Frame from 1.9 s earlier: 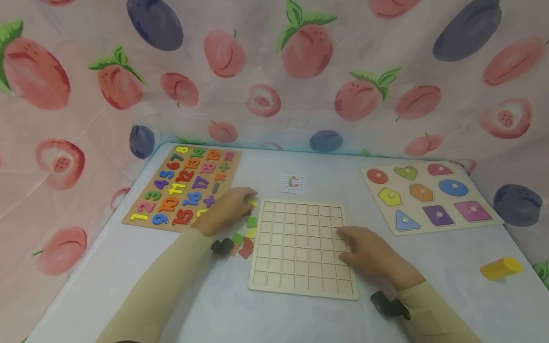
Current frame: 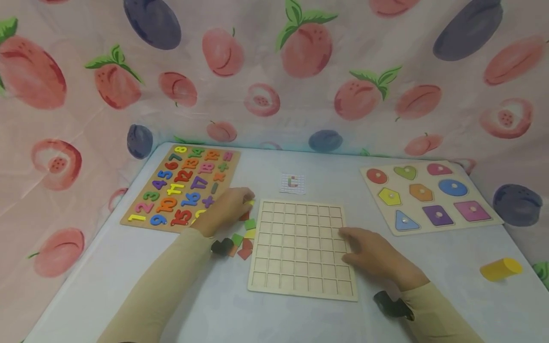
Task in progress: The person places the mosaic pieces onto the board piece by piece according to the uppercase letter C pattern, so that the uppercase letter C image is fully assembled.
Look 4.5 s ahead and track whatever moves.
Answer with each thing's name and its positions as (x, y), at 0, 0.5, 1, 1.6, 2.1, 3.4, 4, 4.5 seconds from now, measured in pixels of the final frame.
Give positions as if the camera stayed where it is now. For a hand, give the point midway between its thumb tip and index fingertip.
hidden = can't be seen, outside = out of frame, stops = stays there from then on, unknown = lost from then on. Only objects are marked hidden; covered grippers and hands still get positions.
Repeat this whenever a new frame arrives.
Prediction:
yellow quarter-circle tile: (251, 203) (253, 202) (264, 204) (274, 211) (282, 215) (291, 217) stops
left hand: (255, 202) (258, 201) (269, 204) (279, 210) (286, 213) (296, 216) (286, 212) (265, 207)

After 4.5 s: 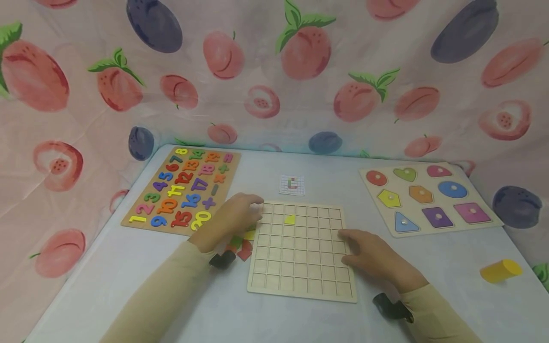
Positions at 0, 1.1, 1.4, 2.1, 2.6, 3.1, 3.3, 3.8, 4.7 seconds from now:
red square tile: hidden (244, 217) (244, 216) (257, 213) (275, 215) (286, 217) (291, 218) (298, 220) (301, 220)
left hand: (264, 209) (244, 216) (245, 216) (258, 211) (276, 213) (286, 215) (291, 216) (297, 218) (301, 217)

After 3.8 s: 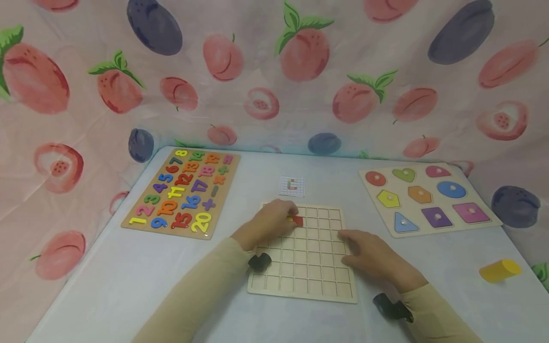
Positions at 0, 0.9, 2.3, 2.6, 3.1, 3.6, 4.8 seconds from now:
left hand: (297, 219) (300, 218) (276, 212) (266, 212) (252, 215) (250, 224) (254, 225)

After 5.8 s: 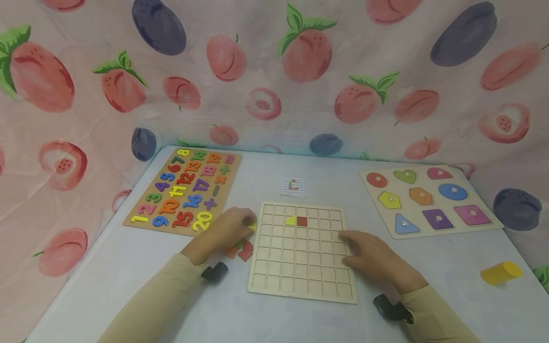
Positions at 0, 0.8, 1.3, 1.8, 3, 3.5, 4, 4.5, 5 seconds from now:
yellow quarter-circle tile: (253, 227) (254, 224) (251, 227) (251, 227) (289, 221) (307, 222) (313, 223) stops
left hand: (257, 227) (258, 223) (254, 227) (252, 225) (290, 220) (307, 220) (314, 220) stops

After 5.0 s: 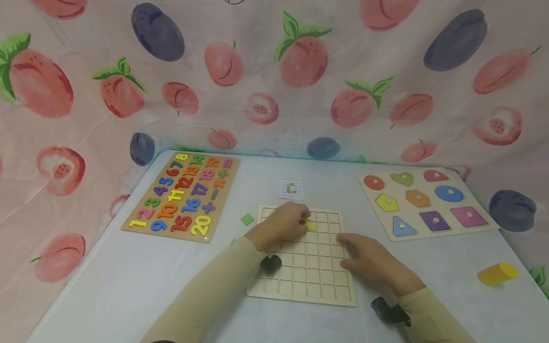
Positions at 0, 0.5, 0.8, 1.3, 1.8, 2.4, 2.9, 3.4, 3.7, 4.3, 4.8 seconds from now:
green square tile: (248, 219) hidden hidden hidden (248, 218) (247, 218) (246, 216) (257, 219) (265, 224) (281, 231) (284, 233)
left hand: (309, 221) (291, 214) (277, 211) (257, 210) (252, 215) (249, 217) (250, 213) (260, 216) (265, 221) (283, 229) (286, 229)

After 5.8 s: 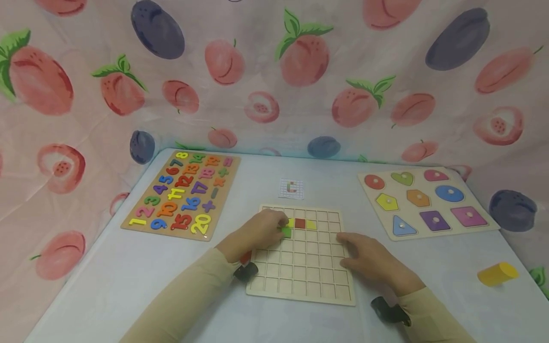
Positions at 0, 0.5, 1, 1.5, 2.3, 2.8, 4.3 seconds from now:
green square tile: (235, 245) (235, 245) (235, 245) (235, 245) (235, 245) (235, 245) (235, 234)
left hand: (288, 228) (289, 228) (289, 228) (283, 225) (260, 224) (252, 226) (240, 231)

